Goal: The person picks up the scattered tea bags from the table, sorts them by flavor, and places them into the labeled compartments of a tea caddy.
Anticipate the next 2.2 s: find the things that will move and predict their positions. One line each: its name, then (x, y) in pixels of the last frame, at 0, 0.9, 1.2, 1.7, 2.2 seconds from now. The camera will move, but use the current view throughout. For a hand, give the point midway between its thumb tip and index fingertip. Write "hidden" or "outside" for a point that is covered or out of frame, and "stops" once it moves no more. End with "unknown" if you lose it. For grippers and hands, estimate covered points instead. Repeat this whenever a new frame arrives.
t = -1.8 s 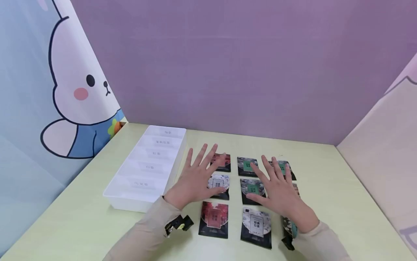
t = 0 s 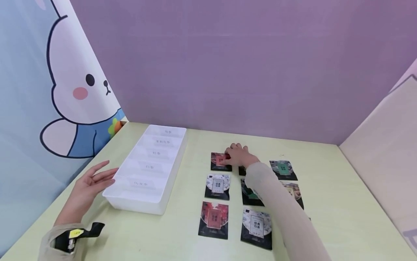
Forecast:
white compartmented tea caddy: (149, 167) (148, 167) (152, 166) (159, 165) (161, 164)
red and black tea bag: (221, 161) (221, 157) (223, 155) (223, 147) (222, 137)
left hand: (110, 169) (107, 180) (111, 179) (120, 177) (124, 178)
right hand: (222, 159) (226, 149) (229, 147) (233, 140) (231, 129)

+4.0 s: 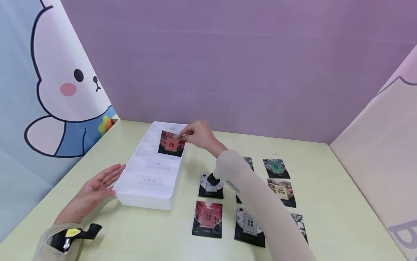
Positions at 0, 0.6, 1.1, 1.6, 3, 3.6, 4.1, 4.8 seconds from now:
red and black tea bag: (172, 144) (168, 156) stops
green and black tea bag: (248, 162) (248, 162) (248, 162) (248, 162) (244, 164) (243, 162) (243, 158) (240, 151)
right hand: (180, 136) (175, 153) (173, 161) (181, 158) (241, 161) (241, 161) (243, 151) (244, 143)

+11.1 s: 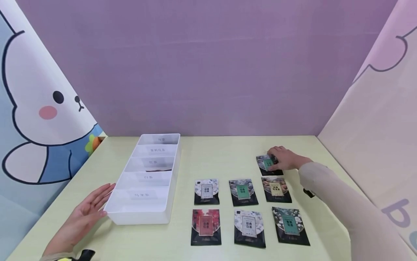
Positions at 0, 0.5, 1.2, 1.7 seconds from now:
green and black tea bag: (268, 165) (271, 159) (257, 147) (236, 135)
right hand: (266, 162) (268, 154) (262, 139) (241, 126)

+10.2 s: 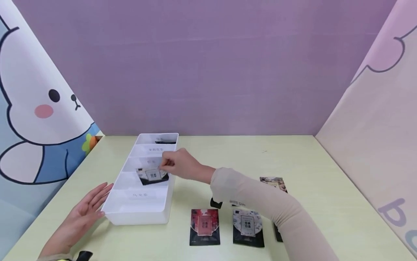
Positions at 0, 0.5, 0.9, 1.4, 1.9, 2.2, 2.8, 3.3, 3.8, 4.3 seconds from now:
white and black tea bag: (152, 175) (150, 188) stops
green and black tea bag: hidden (245, 187) (245, 187) (245, 187) (245, 187) (245, 187) (244, 192) (239, 186) (228, 172) (211, 152)
right hand: (160, 170) (160, 190) (159, 193) (171, 191) (201, 190) (219, 187) (240, 190) (234, 180) (225, 163) (211, 144)

